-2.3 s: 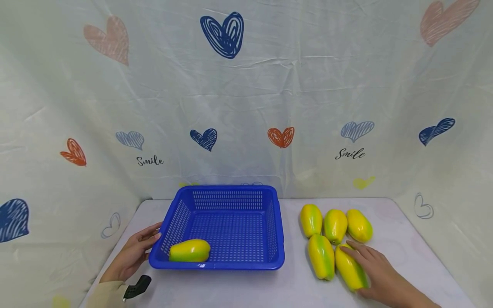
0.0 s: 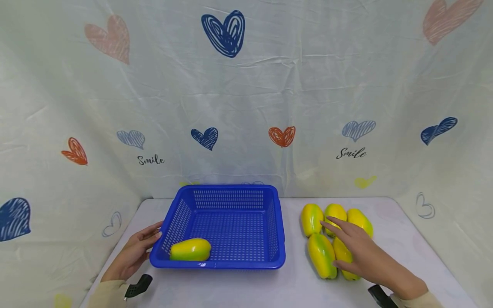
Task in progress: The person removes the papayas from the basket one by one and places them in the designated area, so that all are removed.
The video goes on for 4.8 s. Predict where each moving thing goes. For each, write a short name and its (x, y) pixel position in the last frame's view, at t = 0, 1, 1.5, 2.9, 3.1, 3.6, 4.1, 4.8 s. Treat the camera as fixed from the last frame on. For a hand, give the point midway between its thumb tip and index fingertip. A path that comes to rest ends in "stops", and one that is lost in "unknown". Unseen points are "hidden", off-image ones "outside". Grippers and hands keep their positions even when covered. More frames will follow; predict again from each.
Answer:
yellow-green papaya: (191, 250) (191, 250) (191, 250) (191, 250) (191, 250) (191, 253) (203, 248) (227, 239)
right hand: (326, 247) (284, 235) (256, 233) (194, 253) (192, 256) (184, 261) (195, 254) (216, 247)

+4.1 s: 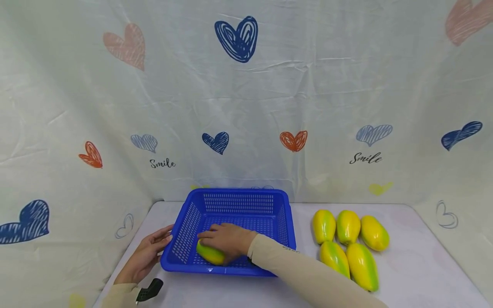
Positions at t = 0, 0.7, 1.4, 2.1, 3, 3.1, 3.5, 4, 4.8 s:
yellow-green papaya: (213, 252) (236, 244) (250, 236) (264, 230) (297, 229) (301, 231) (317, 238) (336, 253) (373, 258)
right hand: (205, 258) (226, 251) (242, 245) (256, 242) (288, 239) (291, 240) (308, 248) (328, 263) (364, 270)

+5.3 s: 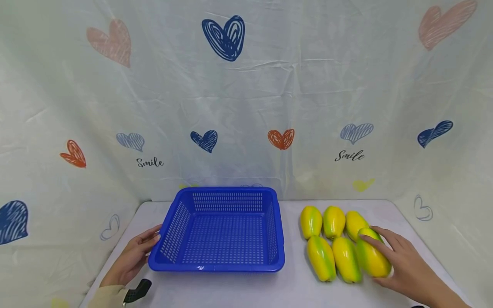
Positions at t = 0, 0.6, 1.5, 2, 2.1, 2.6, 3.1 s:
yellow-green papaya: (374, 252) (381, 263) (375, 263) stops
right hand: (367, 262) (374, 272) (371, 275) (367, 269) stops

